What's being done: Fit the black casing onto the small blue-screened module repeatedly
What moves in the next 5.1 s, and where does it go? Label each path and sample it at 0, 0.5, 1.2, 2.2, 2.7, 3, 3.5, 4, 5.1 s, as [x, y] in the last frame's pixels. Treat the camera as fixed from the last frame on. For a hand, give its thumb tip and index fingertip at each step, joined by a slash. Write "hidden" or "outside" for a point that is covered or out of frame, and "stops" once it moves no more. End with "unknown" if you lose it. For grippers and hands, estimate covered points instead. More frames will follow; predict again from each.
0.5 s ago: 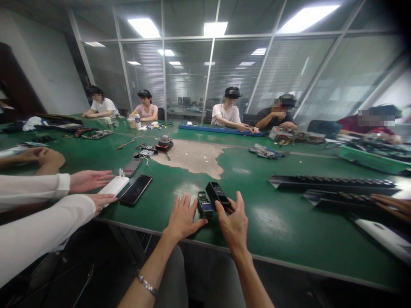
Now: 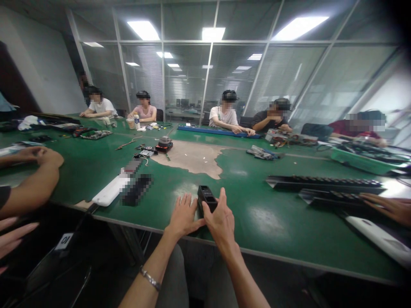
black plastic casing: [207, 199] [207, 204] [230, 198] [230, 203] [213, 196] [211, 199] [209, 205] [212, 198] [228, 202]
right hand: [207, 202]/[224, 189] [205, 210]/[224, 196] [230, 204]/[250, 196] [229, 207]/[247, 199] [213, 198]/[232, 187] [210, 201]/[228, 189] [207, 212]/[226, 199] [213, 202]/[232, 191] [227, 207]/[247, 199]

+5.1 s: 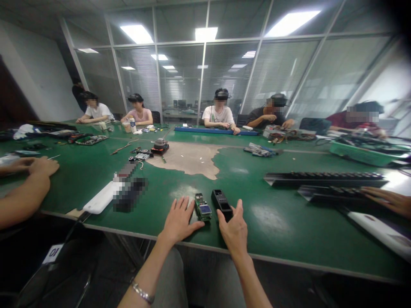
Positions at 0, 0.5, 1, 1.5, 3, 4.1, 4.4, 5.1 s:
black plastic casing: [222, 204] [210, 199] [203, 204] [203, 208] [224, 206] [202, 206] [203, 209] [216, 196]
right hand: [220, 210]/[242, 200] [210, 201]/[231, 190] [203, 211]/[221, 195] [201, 218]/[220, 202] [221, 213]/[244, 203] [202, 212]/[221, 195] [201, 218]/[220, 202] [215, 205]/[237, 193]

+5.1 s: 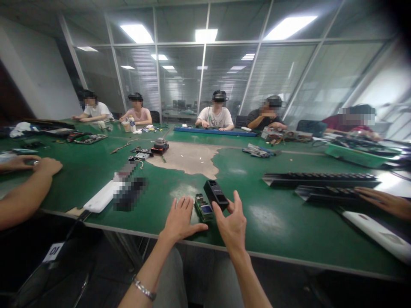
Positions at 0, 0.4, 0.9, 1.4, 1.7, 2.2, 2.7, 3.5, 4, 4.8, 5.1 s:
black plastic casing: [216, 194] [223, 205] [223, 205] [221, 205] [209, 197] [203, 207] [203, 208] [223, 206] [223, 207] [207, 198] [205, 204]
right hand: [215, 203]/[237, 192] [222, 211]/[242, 201] [220, 212]/[242, 201] [222, 208]/[242, 199] [211, 197]/[230, 187] [203, 211]/[220, 197] [202, 215]/[220, 199] [223, 211]/[243, 201] [221, 213]/[243, 201] [207, 201]/[227, 188] [205, 209]/[223, 193]

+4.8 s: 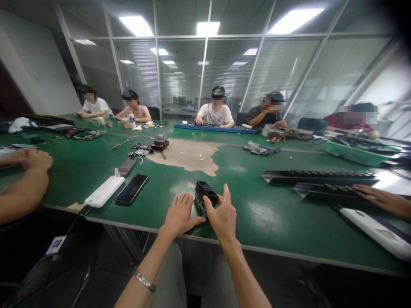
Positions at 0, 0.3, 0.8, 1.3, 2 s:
black plastic casing: [207, 193] [205, 199] [205, 205] [206, 199] [224, 201]
right hand: [208, 196]/[227, 184] [205, 204]/[224, 189] [204, 212]/[221, 198] [206, 204]/[224, 190] [224, 206]/[243, 196]

